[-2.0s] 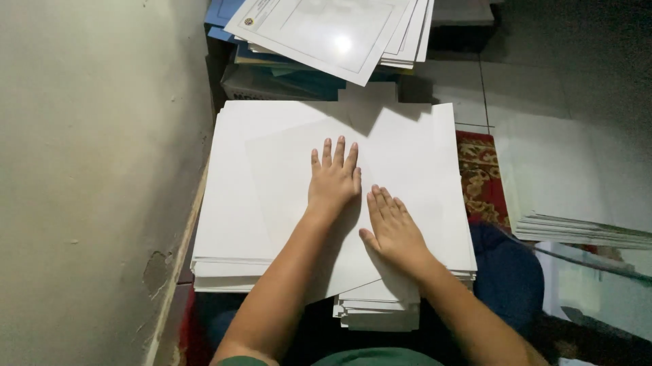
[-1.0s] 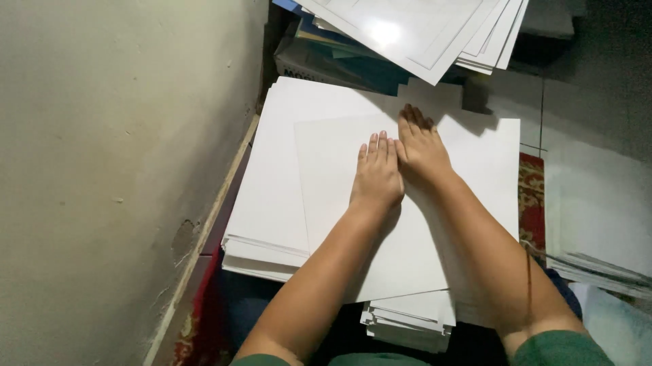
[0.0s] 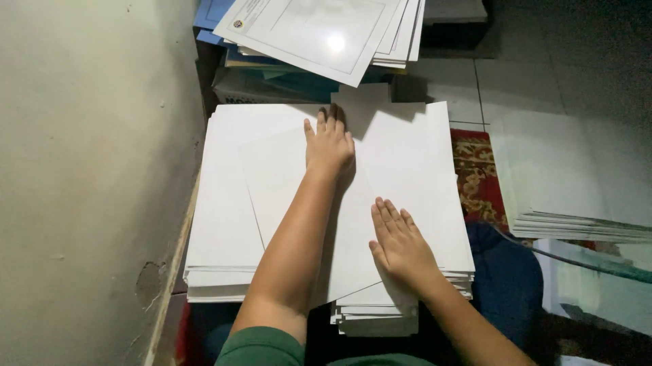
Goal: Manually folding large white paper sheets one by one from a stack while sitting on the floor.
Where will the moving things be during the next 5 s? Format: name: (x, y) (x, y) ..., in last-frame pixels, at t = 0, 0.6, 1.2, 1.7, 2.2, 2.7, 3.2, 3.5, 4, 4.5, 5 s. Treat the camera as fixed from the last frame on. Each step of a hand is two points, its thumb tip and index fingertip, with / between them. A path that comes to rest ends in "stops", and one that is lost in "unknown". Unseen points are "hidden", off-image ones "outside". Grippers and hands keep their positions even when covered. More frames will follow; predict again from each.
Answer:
large white paper folder sheet: (316, 208) (314, 216) (313, 221) (315, 212) (314, 216) (300, 227) (350, 80) outside (318, 10) (321, 24) (321, 24)
left hand: (350, 132)/(342, 120) (340, 175)/(328, 152) (343, 182)/(341, 153) (353, 127)/(342, 99) (359, 228)/(353, 198) (343, 245)/(340, 213) (315, 233)/(311, 202) (329, 235)/(324, 205) (328, 232)/(325, 205) stops
right hand: (369, 242)/(371, 210) (357, 202)/(361, 173) (357, 213)/(361, 182) (363, 245)/(367, 209) (361, 241)/(372, 210) (380, 216)/(389, 201) (439, 114)/(439, 129) (331, 17)/(321, 4) (324, 60)/(333, 49) (411, 190)/(416, 176) (413, 235)/(441, 216)

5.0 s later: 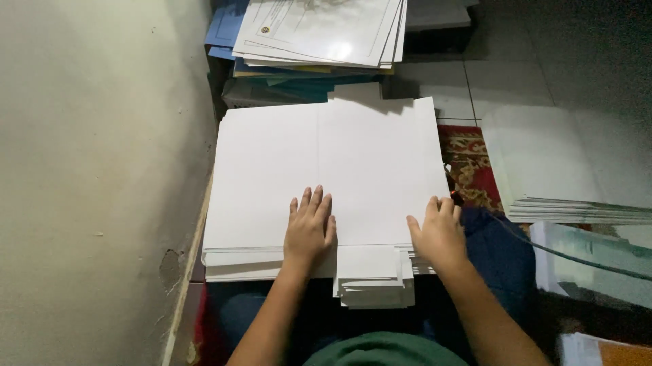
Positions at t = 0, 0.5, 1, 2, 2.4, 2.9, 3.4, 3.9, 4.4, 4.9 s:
large white paper folder sheet: (326, 175) (326, 175) (326, 179) (347, 184) (315, 203) (312, 204) (320, 204) (314, 203) (322, 204) (313, 206)
left hand: (333, 218)/(331, 196) (332, 216)/(329, 195) (353, 251)/(331, 205) (309, 221)/(332, 216) (243, 221)/(244, 211) (341, 164)/(341, 145) (331, 162)/(327, 140) (328, 163)/(327, 141) (328, 160)/(326, 139) (345, 154)/(338, 136)
right hand: (408, 218)/(434, 200) (411, 214)/(437, 195) (419, 204)/(440, 192) (433, 232)/(432, 187) (363, 231)/(368, 205) (359, 232)/(364, 202) (339, 162)/(339, 137) (361, 224)/(361, 194) (332, 153)/(332, 129) (361, 228)/(363, 198)

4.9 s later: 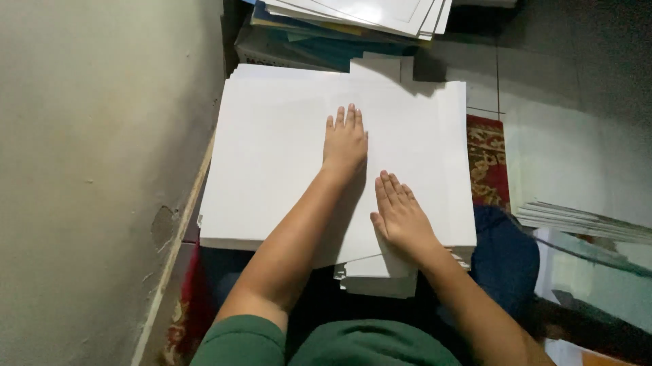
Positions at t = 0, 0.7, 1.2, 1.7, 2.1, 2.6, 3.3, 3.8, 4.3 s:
left hand: (363, 133)/(359, 112) (358, 117)/(348, 95) (344, 149)/(342, 124) (342, 145)/(339, 120) (336, 144)/(306, 124) (367, 106)/(360, 84) (371, 160)/(368, 136) (348, 148)/(348, 121) (347, 148)/(348, 119)
right hand: (370, 214)/(376, 182) (365, 202)/(372, 172) (354, 155)/(362, 130) (345, 133)/(357, 108) (369, 192)/(381, 166) (370, 190)/(380, 163) (366, 205)/(375, 175) (362, 167)/(362, 137) (364, 239)/(376, 206)

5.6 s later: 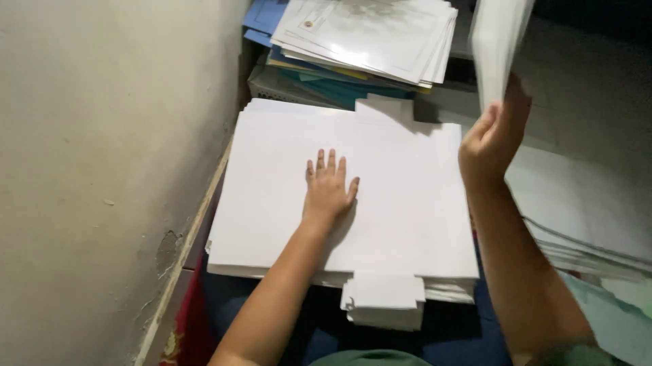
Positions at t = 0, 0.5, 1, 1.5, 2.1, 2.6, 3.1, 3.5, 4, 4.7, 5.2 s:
large white paper folder sheet: (501, 46) (372, 30) (366, 31) stops
large white paper folder sheet: (344, 193) (344, 193) (344, 193) (344, 193) (341, 203) (327, 204) (318, 202) (317, 197) (318, 194) (320, 195) (313, 195)
left hand: (358, 178)/(343, 160) (352, 183)/(344, 161) (352, 183)/(346, 162) (352, 183)/(346, 164) (351, 184)/(346, 165) (381, 194)/(384, 173) (417, 203)/(419, 179) (414, 199)/(415, 175) (418, 204)/(413, 174) (419, 202)/(415, 173) (415, 196)/(412, 169)
right hand: (498, 101)/(514, 77) (377, 81)/(381, 56) (444, 231)/(460, 214) (444, 237)/(467, 219) (439, 242)/(456, 216) (449, 247)/(439, 212) (426, 226)/(424, 202) (416, 227)/(425, 201) (418, 167)/(421, 147) (420, 220)/(423, 194) (412, 152)/(418, 136)

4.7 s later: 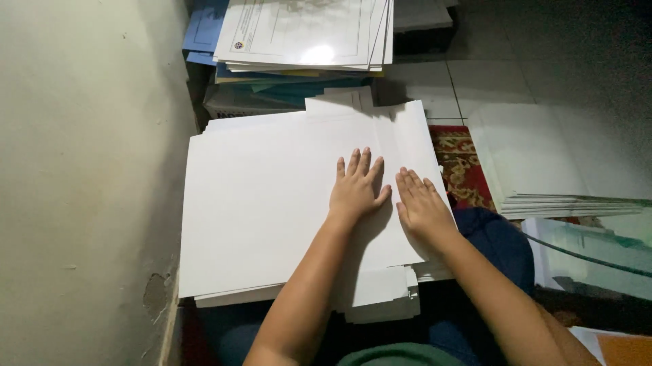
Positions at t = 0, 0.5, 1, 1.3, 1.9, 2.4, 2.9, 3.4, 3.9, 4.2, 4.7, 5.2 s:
left hand: (390, 188)/(381, 159) (385, 182)/(378, 155) (372, 182)/(375, 158) (368, 180)/(370, 156) (358, 168)/(361, 148) (381, 279)/(381, 235) (357, 308)/(359, 277) (344, 251)/(342, 222) (345, 240)/(342, 212) (342, 244)/(341, 216) (336, 249)/(338, 214) (357, 261)/(357, 242)
right hand: (397, 204)/(396, 178) (375, 138)/(379, 120) (397, 208)/(398, 182) (388, 182)/(388, 157) (381, 159)/(383, 137) (391, 224)/(396, 194) (391, 225)/(401, 194) (385, 221)/(398, 193) (368, 226)/(389, 193) (353, 239)/(358, 205) (352, 237)/(354, 206) (403, 237)/(396, 213)

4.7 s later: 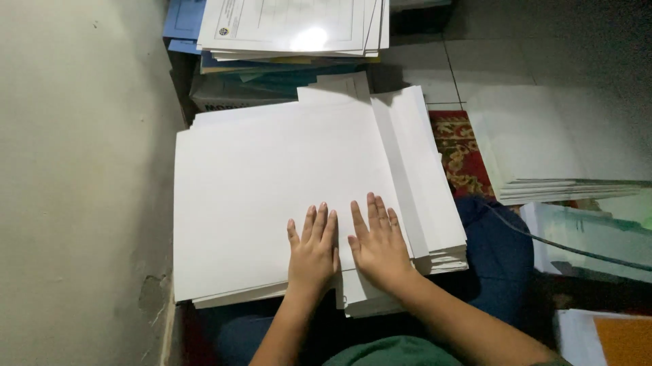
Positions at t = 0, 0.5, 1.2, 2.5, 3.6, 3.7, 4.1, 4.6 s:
large white paper folder sheet: (287, 195) (288, 203) (301, 193) (348, 202) (332, 192) stops
left hand: (334, 247)/(335, 211) (356, 260)/(355, 241) (364, 258)/(365, 249) (226, 201)/(227, 194) (328, 179)/(310, 156) (321, 179)/(311, 154) (319, 175)/(301, 152) (322, 179)/(303, 155)
right hand: (351, 235)/(351, 203) (403, 234)/(395, 210) (415, 184)/(415, 167) (461, 151)/(455, 149) (349, 177)/(364, 148) (327, 179)/(327, 154) (355, 145)/(376, 120) (384, 190)/(398, 157)

